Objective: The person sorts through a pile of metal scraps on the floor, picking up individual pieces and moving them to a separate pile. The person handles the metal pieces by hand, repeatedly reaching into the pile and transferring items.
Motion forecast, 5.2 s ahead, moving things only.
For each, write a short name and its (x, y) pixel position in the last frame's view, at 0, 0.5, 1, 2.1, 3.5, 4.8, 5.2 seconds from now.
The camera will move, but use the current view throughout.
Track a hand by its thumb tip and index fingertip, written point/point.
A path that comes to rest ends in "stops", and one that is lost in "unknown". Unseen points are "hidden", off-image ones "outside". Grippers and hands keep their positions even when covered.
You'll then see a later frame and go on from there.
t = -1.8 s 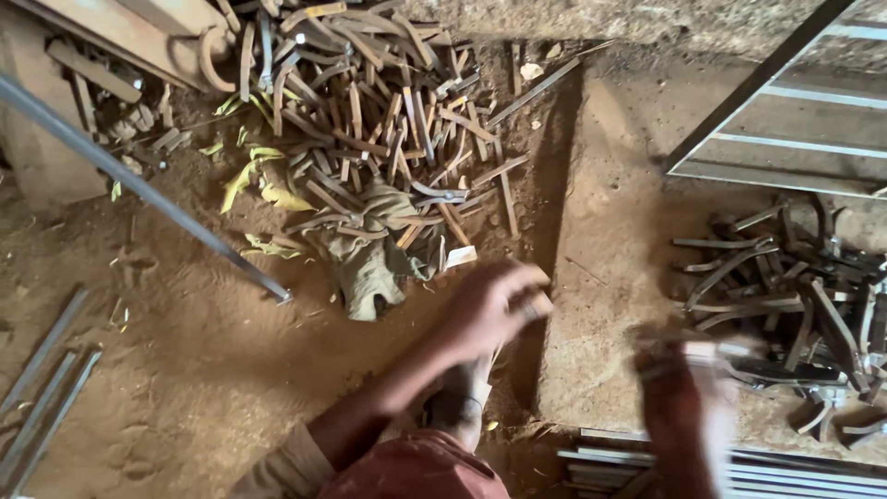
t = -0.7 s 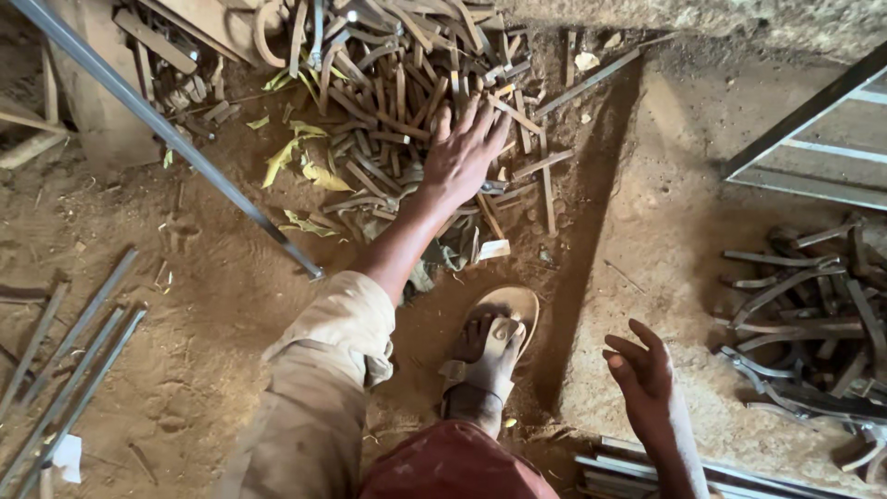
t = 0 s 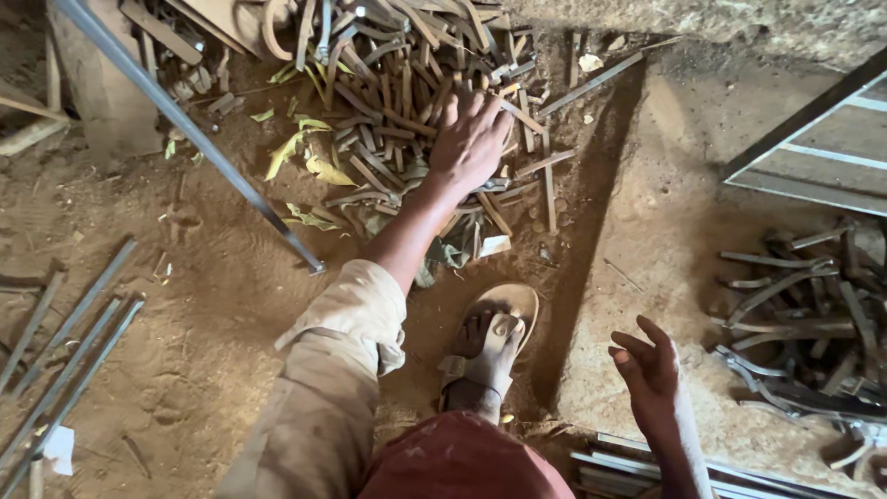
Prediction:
left hand: (493, 134)/(504, 113) (465, 169)/(486, 151) (583, 297)/(589, 282) (479, 183)/(483, 168) (458, 82)/(496, 42) (493, 132)/(490, 133) (565, 249)/(557, 253)
right hand: (621, 354)/(639, 321) (615, 353)/(633, 320) (616, 354)/(637, 315) (647, 343)/(665, 317) (718, 336)/(740, 318) (667, 348)/(689, 323) (611, 357)/(641, 316)

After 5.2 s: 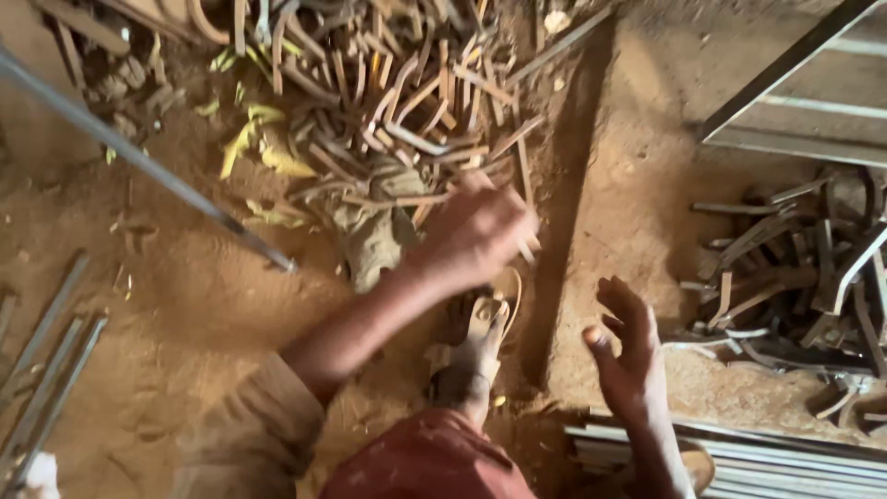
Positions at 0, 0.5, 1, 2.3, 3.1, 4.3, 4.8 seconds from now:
bent steel strip: (524, 244) (806, 295) hidden hidden hidden hidden hidden
curved grey metal piece: hidden hidden hidden hidden hidden (647, 306) outside
left hand: (533, 214)/(525, 219) (365, 81)/(364, 70) (356, 77)/(369, 51) (375, 68)/(357, 43) (306, 16)/(282, 6) (562, 314)/(554, 312) (523, 316)/(529, 310)
right hand: (589, 319)/(617, 275) (790, 327)/(767, 309) (644, 310)/(660, 280) (706, 309)/(705, 283) (584, 313)/(590, 285) (657, 308)/(633, 288) outside

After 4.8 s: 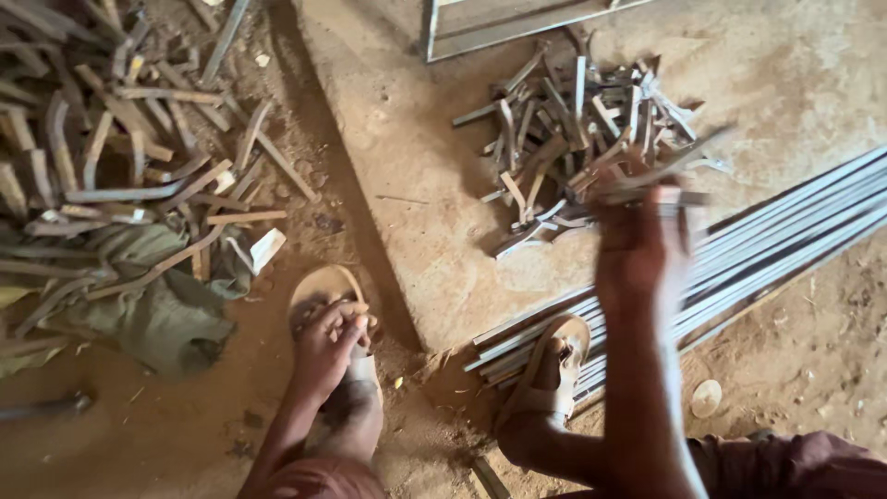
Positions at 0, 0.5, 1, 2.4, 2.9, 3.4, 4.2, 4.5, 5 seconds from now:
curved grey metal piece: (665, 173) (614, 128) hidden hidden hidden hidden hidden hidden hidden
long curved metal piece: hidden hidden hidden hidden hidden outside (479, 135) stops
left hand: (365, 321)/(369, 312) (351, 318)/(353, 310) (118, 180)/(120, 174) unknown
right hand: (662, 194)/(663, 163) (614, 180)/(627, 161) (442, 281)/(436, 248) (403, 284)/(399, 248) (406, 280)/(403, 247) (398, 277)/(395, 237) (523, 197)/(513, 181) (447, 219)/(455, 188) (443, 220)/(455, 188)

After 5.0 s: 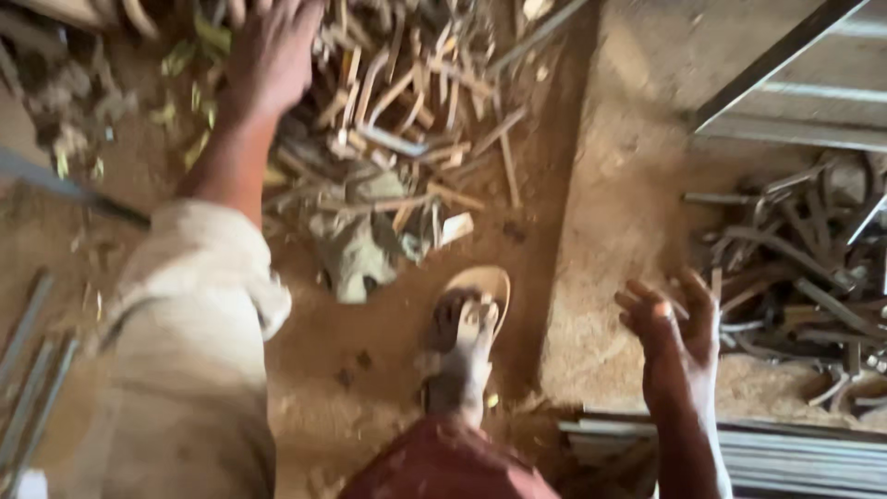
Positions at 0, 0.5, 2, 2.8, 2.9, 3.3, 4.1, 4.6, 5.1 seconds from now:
V-shaped metal piece: hidden (359, 121) (723, 173) stops
rusty bent metal piece: hidden hidden outside (632, 341) (732, 337) hidden hidden hidden hidden
left hand: (310, 51)/(324, 5) (357, 127)/(370, 108) outside (611, 277)/(613, 260) (499, 136)/(504, 125) outside/(393, 8) (599, 352)/(585, 353) outside unknown
right hand: (667, 300)/(687, 271) (625, 321)/(642, 278) (644, 306)/(653, 278) (649, 308)/(623, 313) (761, 315)/(742, 321) (752, 299)/(740, 280) (674, 320)/(620, 300) (727, 313)/(726, 284) (653, 305)/(666, 275)

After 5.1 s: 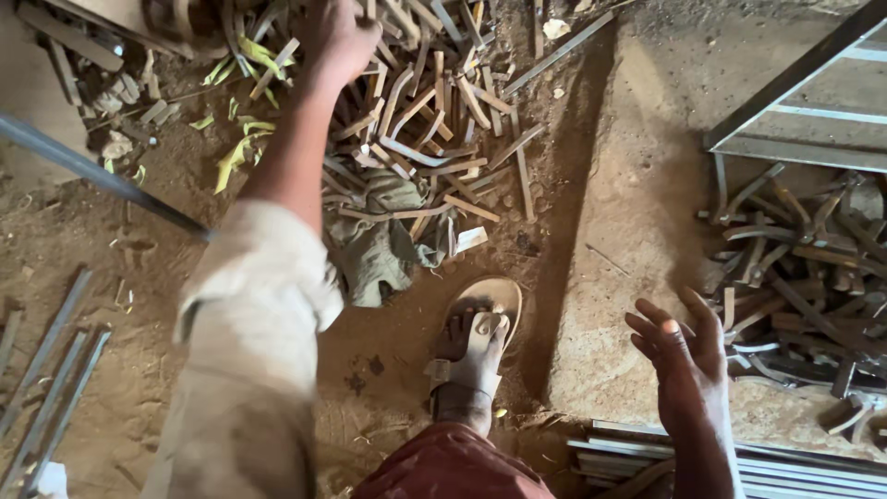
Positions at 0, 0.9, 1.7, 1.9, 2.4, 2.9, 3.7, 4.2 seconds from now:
curved forked metal piece: hidden hidden hidden hidden (303, 128) (395, 233) (738, 273) (727, 273)
right hand: (667, 319)/(681, 290) (775, 340)/(758, 322) (636, 333)/(640, 306) (628, 336)/(635, 305) (630, 339)/(637, 307) (582, 349)/(585, 311) (743, 319)/(775, 305) (657, 316)/(672, 285)

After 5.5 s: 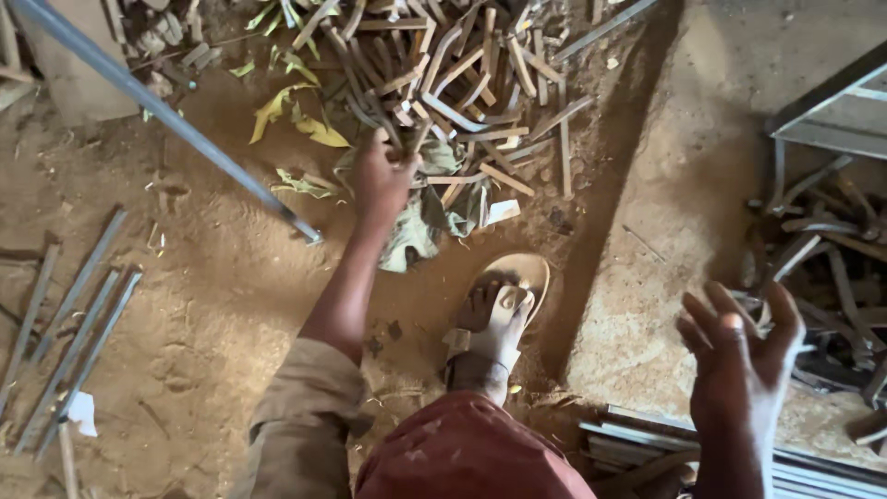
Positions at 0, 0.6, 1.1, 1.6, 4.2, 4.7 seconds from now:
small forked metal piece: (402, 139) (692, 320) hidden hidden hidden hidden
left hand: (417, 153)/(395, 134) (552, 244)/(561, 222) (427, 86)/(370, 24) (425, 182)/(393, 105) unknown
right hand: (732, 311)/(774, 282) (693, 306)/(689, 294) (799, 311)/(835, 292) (695, 310)/(729, 274) (645, 305)/(670, 266) (729, 325)/(713, 305)

